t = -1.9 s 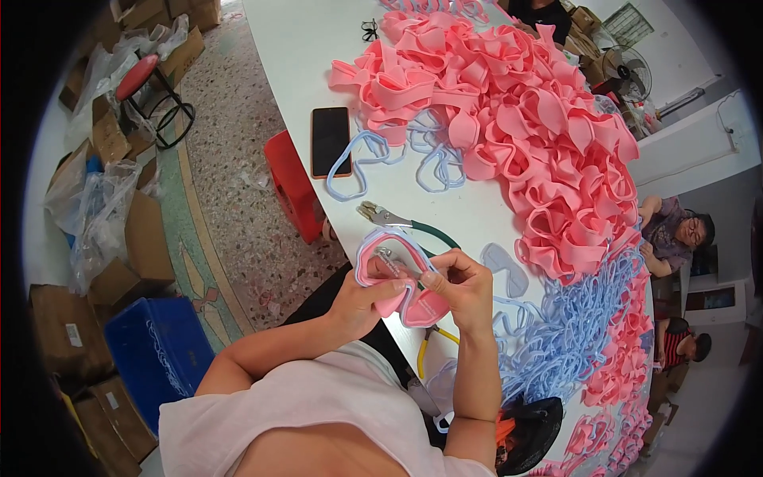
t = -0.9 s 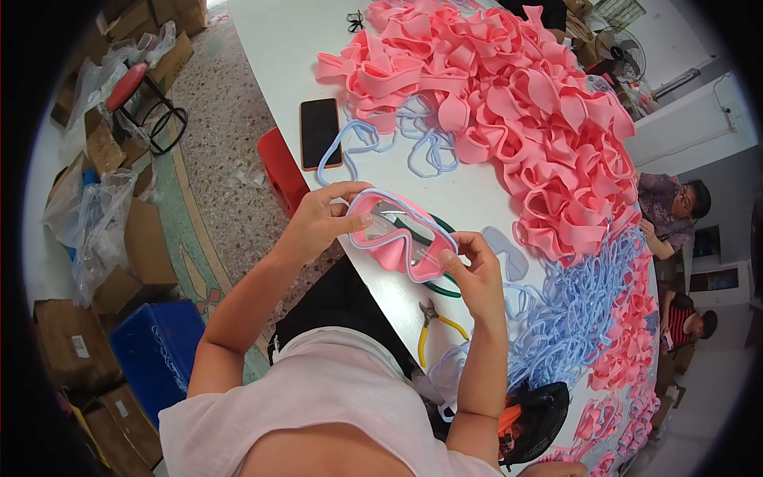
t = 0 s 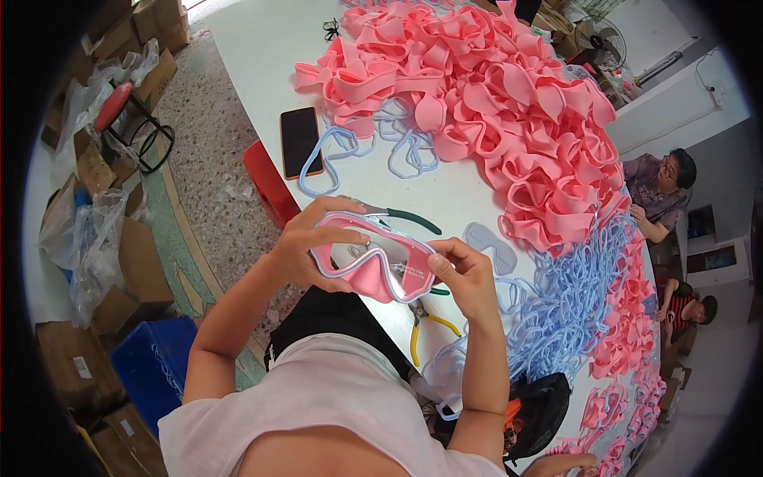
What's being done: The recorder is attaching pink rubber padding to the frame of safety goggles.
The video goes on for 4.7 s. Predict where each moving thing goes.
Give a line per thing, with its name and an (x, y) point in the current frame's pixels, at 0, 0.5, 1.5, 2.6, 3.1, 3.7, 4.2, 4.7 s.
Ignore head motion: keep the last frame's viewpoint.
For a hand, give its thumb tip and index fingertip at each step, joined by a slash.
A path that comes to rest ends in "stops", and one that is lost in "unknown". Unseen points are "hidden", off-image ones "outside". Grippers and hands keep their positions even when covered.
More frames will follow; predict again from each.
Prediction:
pink goggles with clear lens: (372, 258) (370, 258) (346, 232) (348, 239) (350, 238) (393, 255) (397, 283) (395, 278)
light blue goggle frame: hidden hidden hidden (620, 295) (583, 301) (515, 279) (395, 280) (398, 276)
left hand: (353, 288)/(365, 239) (350, 279)/(361, 237) (324, 257)/(322, 210) (328, 261)/(325, 218) (330, 259)/(327, 217) (377, 288)/(367, 223) (390, 329)/(385, 269) (391, 301)/(398, 253)
right hand: (425, 262)/(427, 247) (420, 294)/(421, 280) (561, 275)/(569, 275) (631, 304)/(633, 303) (585, 303)/(589, 299) (530, 277)/(539, 263) (427, 274)/(427, 253) (421, 291)/(424, 266)

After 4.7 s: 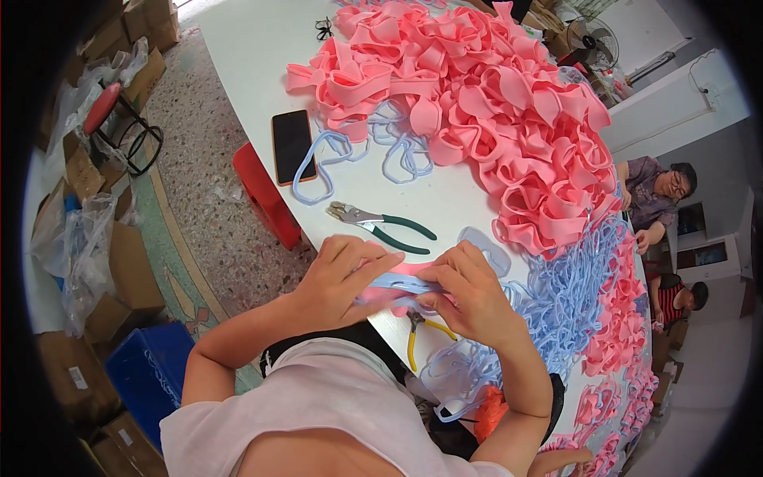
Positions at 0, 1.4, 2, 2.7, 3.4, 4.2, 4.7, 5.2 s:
pink goggles with clear lens: (393, 290) (339, 244) (301, 247) (318, 269) (318, 257) (318, 228) (323, 226) (327, 226)
light blue goggle frame: (396, 287) (337, 255) (299, 258) (314, 277) (317, 266) (317, 227) (320, 226) (325, 227)
green-handled pliers: hidden (404, 278) (430, 249) (402, 268) (427, 255) (429, 235) (418, 241) (424, 233)
left hand: (389, 312)/(396, 266) (318, 254)/(313, 237) (288, 260)/(280, 241) (309, 283)/(307, 262) (306, 270)/(302, 248) (302, 220)/(306, 190) (310, 221)/(309, 190) (320, 223)/(318, 192)
right hand: (419, 302)/(422, 277) (418, 295)/(423, 270) (456, 295)/(446, 278) (452, 263)/(446, 250) (471, 256)/(467, 241) (467, 264)/(456, 224) (463, 260)/(458, 240) (464, 251)/(458, 236)

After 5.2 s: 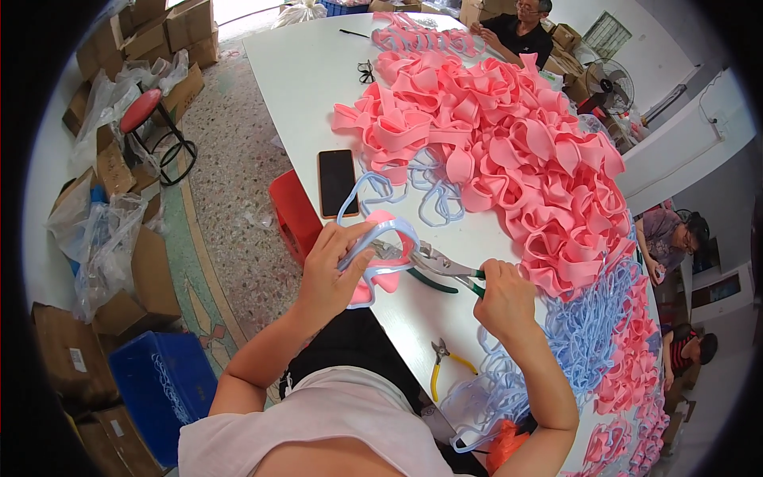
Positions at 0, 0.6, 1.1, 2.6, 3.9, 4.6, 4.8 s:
pink goggles with clear lens: (376, 256) (365, 228) (352, 226) (355, 221) (347, 224) (342, 217) (349, 194)
light blue goggle frame: (374, 258) (361, 229) (348, 227) (350, 221) (342, 226) (336, 219) (348, 197)
green-handled pliers: (458, 271) (436, 287) (445, 289) (430, 287) (427, 289) (439, 296) (439, 293)
left hand: (369, 254)/(370, 225) (331, 209)/(325, 188) (319, 216)/(311, 193) (320, 216)/(311, 194) (315, 231)/(298, 205) (303, 209)/(303, 190) (319, 202)/(316, 194)
right hand: (491, 289)/(487, 274) (468, 315)/(464, 279) (480, 313)/(479, 273) (457, 316)/(456, 289) (458, 320)/(460, 296) (463, 330)/(467, 297) (457, 327)/(459, 296)

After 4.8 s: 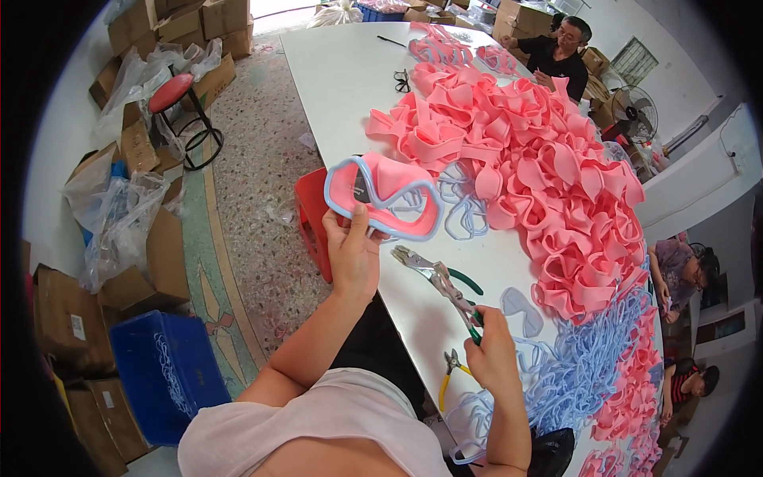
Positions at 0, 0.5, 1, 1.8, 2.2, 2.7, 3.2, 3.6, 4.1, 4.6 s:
pink goggles with clear lens: (383, 198) (402, 214) (379, 196) (435, 277) (435, 260) (444, 264) (423, 251) (406, 247) (392, 232) (404, 239)
light blue goggle frame: (381, 202) (402, 222) (378, 200) (431, 277) (433, 259) (444, 264) (418, 253) (400, 251) (387, 236) (401, 246)
green-handled pliers: (460, 303) (440, 295) (430, 314) (460, 337) (460, 337) (460, 337) (460, 337) (439, 323) (477, 286) (469, 277)
left hand: (354, 203)/(350, 195) (383, 235)/(362, 222) (352, 203)/(340, 192) (419, 248)/(422, 225) (419, 242)/(412, 218) (432, 269)/(418, 237) (411, 258)/(386, 221) (390, 254)/(363, 214) (378, 248)/(346, 209) (388, 267)/(363, 227)
right hand: (473, 338)/(478, 309) (432, 331)/(428, 306) (441, 337)/(450, 326) (450, 291)/(453, 287) (461, 279)/(481, 272) (442, 280)/(453, 280) (447, 310)/(466, 298) (443, 344)/(452, 324) (514, 303)/(514, 274) (509, 280)/(511, 276)

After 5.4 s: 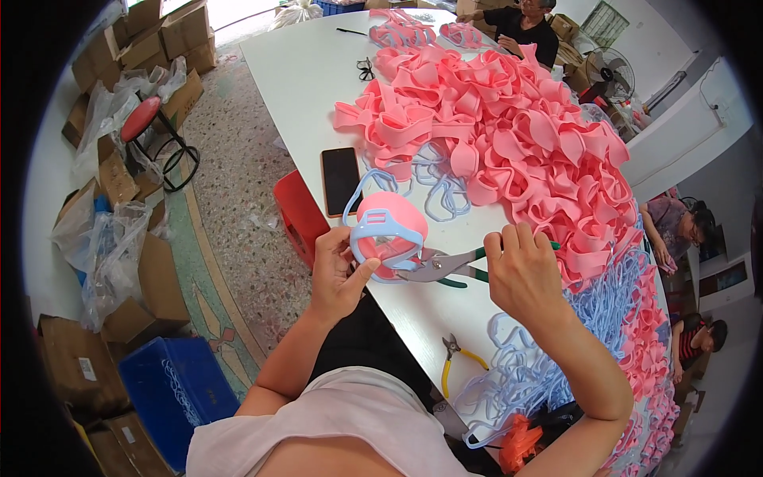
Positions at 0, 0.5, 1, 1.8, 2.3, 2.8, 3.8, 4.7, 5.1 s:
pink goggles with clear lens: (390, 236) (393, 235) (393, 234) (393, 234) (391, 232) (392, 236) (372, 227) (382, 226) (382, 228)
light blue goggle frame: (386, 243) (391, 242) (390, 240) (389, 238) (387, 237) (388, 240) (370, 232) (380, 226) (377, 228)
green-handled pliers: (455, 264) (459, 264) (449, 255) (462, 259) (453, 262) (468, 270) (465, 272) (459, 274) (434, 308)
right hand: (501, 256)/(504, 252) (499, 259)/(503, 255) (484, 283)/(483, 256) (502, 276)/(503, 239) (494, 280)/(494, 267) (514, 266)/(516, 259) (502, 285)/(502, 274) (489, 302)/(488, 283) (451, 331)/(464, 312)

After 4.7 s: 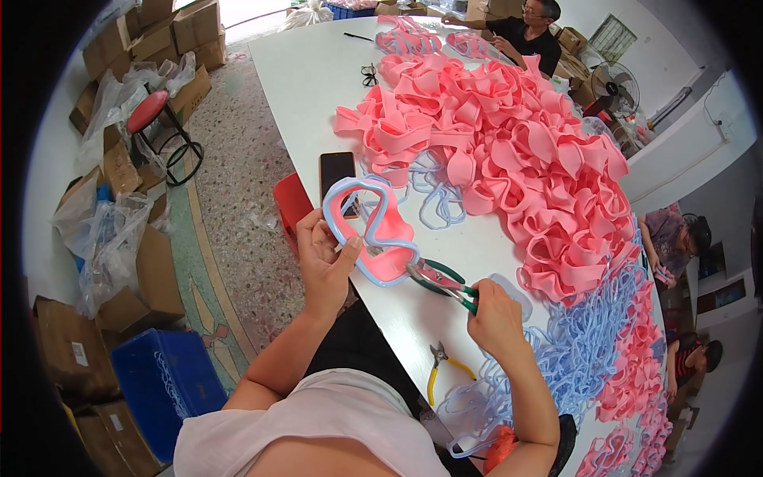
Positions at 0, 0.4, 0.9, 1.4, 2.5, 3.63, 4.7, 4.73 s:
pink goggles with clear lens: (371, 231) (372, 233) (390, 254) (359, 241) (359, 239) (391, 275) (409, 228) (409, 228)
light blue goggle frame: (368, 231) (367, 234) (385, 254) (356, 241) (357, 240) (390, 275) (406, 230) (406, 229)
green-handled pliers: (447, 283) (423, 316) (429, 312) (442, 295) (423, 286) (428, 322) stops
left hand: (355, 235)/(326, 206) (346, 223)/(335, 198) (366, 238)/(368, 215) (342, 233)/(332, 207) (343, 234)/(333, 205) (384, 260)/(389, 226) (412, 268)/(410, 260) (412, 268)/(410, 261)
right hand: (478, 312)/(478, 293) (440, 339)/(454, 321) (443, 329)/(451, 318) (460, 334)/(458, 318) (443, 326)/(442, 310) (440, 271)/(427, 267) (447, 278)/(465, 253) (449, 279)/(465, 253)

